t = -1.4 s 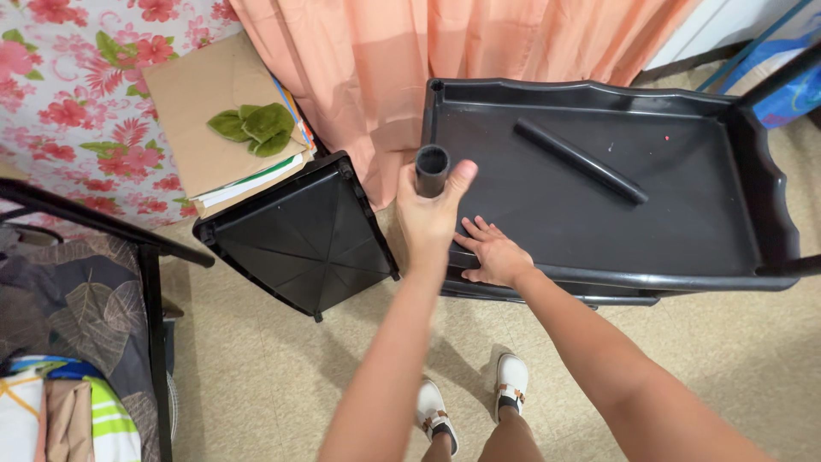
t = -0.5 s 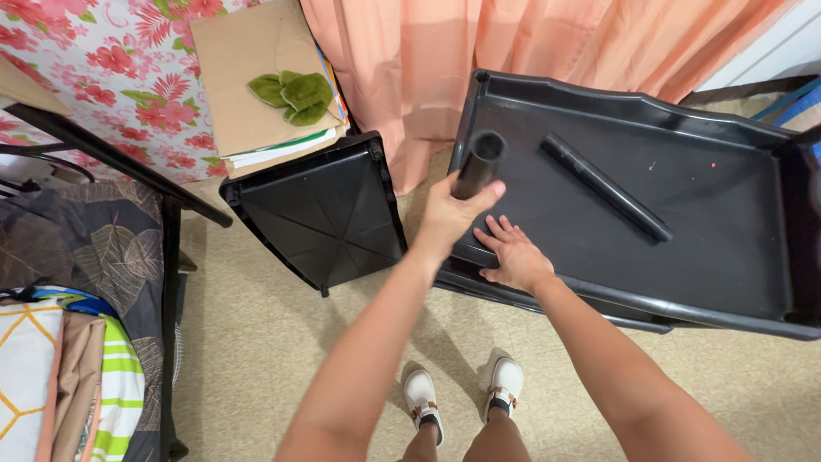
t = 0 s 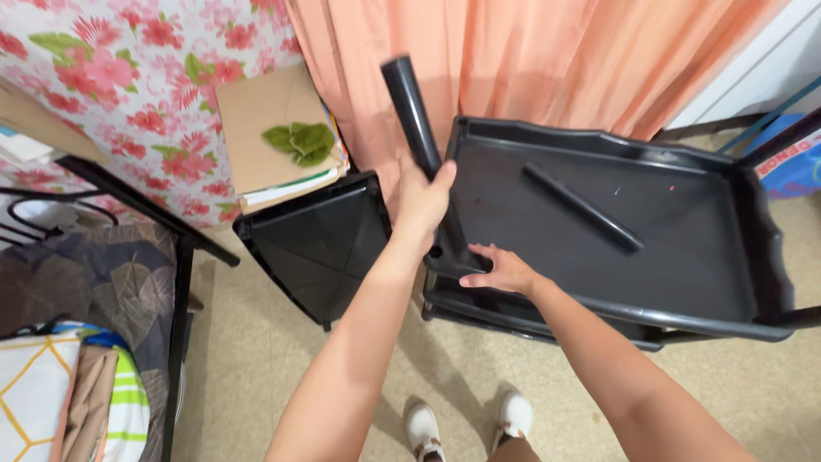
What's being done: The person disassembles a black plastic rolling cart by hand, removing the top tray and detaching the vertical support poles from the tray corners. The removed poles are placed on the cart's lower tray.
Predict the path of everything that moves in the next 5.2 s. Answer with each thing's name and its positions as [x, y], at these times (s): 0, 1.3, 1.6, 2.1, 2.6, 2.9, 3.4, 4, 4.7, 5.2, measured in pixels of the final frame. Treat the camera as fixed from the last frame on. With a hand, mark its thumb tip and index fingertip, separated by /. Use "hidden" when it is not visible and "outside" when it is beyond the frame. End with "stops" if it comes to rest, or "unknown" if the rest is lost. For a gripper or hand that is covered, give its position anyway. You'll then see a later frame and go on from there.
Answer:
black plastic pole: [426, 160] [590, 213] [591, 219] [608, 167] stops
black plastic pole: [803, 317] [803, 317] [803, 317] [797, 270] [806, 224] outside outside [806, 147] outside outside
left hand: [452, 165]/[423, 143] [590, 213]/[556, 191] [641, 253]/[622, 230] [704, 279]/[690, 256] [694, 301]/[664, 281] [713, 265]/[686, 252] [717, 226]/[696, 218] [717, 226]/[679, 220] [713, 227]/[672, 216] [706, 246]/[662, 216]
right hand: [467, 283]/[473, 245] [652, 246]/[651, 224] [703, 307]/[694, 302] outside [816, 209]/outside outside outside [781, 134]/[804, 140] outside outside

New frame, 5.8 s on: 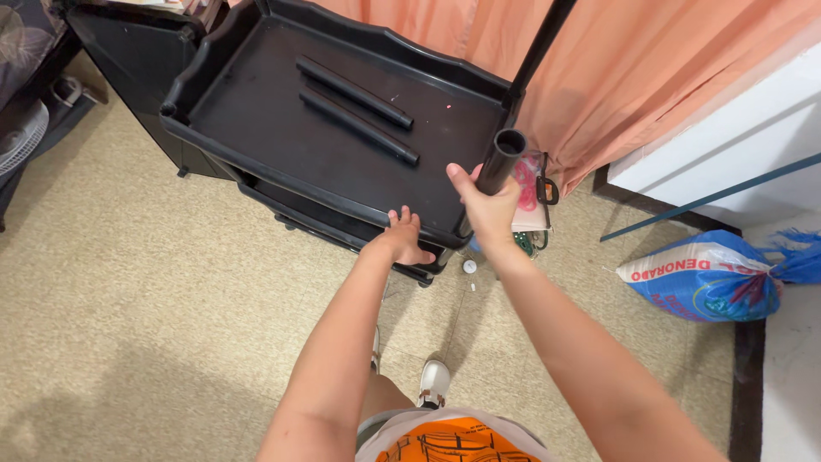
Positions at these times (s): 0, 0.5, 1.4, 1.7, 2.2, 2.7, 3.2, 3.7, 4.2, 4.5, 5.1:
black plastic pole: [493, 177] [464, 99] [419, 106] [405, 99] stops
black plastic pole: [543, 45] [543, 45] [543, 45] [553, 30] [549, 20] [553, 10] [551, 21] [549, 25] [552, 10] [555, 22] outside
left hand: [431, 261]/[413, 213] [414, 219]/[407, 199] [431, 144]/[425, 124] [493, 158]/[486, 114] [488, 168]/[456, 128] [497, 147]/[459, 114] [502, 147]/[458, 114] [501, 148]/[456, 114] [502, 147]/[457, 114] [503, 148]/[458, 113] [489, 153]/[454, 121]
right hand: [453, 171]/[471, 184] [459, 116]/[472, 78] [473, 99]/[478, 96] [534, 46]/[563, 43] [525, 40]/[536, 40] [514, 42]/[541, 38] [522, 72]/[532, 61] [513, 44]/[527, 56] [517, 51]/[530, 47] [516, 48]/[527, 62] outside

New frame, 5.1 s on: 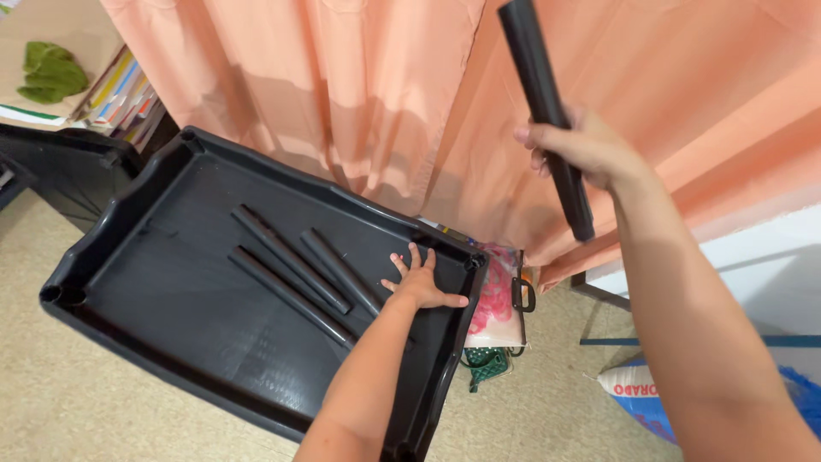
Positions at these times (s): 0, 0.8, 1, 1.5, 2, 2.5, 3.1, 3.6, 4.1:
black plastic pole: [291, 259] [298, 253] [289, 251] [242, 265] [222, 292] [313, 325] [313, 355] stops
black plastic pole: [294, 298] [306, 295] [274, 281] [265, 334] [256, 360] [309, 365] [395, 318] [407, 330] [407, 330]
black plastic pole: [353, 282] [350, 286] [347, 290] [265, 283] [239, 302] [324, 349] [417, 334] [414, 345] [414, 345]
black plastic pole: [548, 119] [385, 290] [384, 297] [305, 307] [265, 323] [338, 357] [430, 350] [419, 377] [419, 377]
left hand: [464, 305]/[427, 250] [337, 274]/[266, 256] [317, 293]/[264, 247] [285, 273]/[294, 268] [275, 288]/[290, 286] [341, 310]/[342, 290] [324, 316]/[320, 287] [190, 265]/[201, 246] [104, 229]/[115, 216]
right hand: [528, 143]/[531, 133] [374, 319]/[387, 259] [370, 318]/[391, 269] [287, 294]/[323, 273] [261, 309]/[285, 289] [344, 325]/[368, 309] [388, 324]/[422, 293] [227, 282]/[245, 258] [143, 234]/[158, 213]

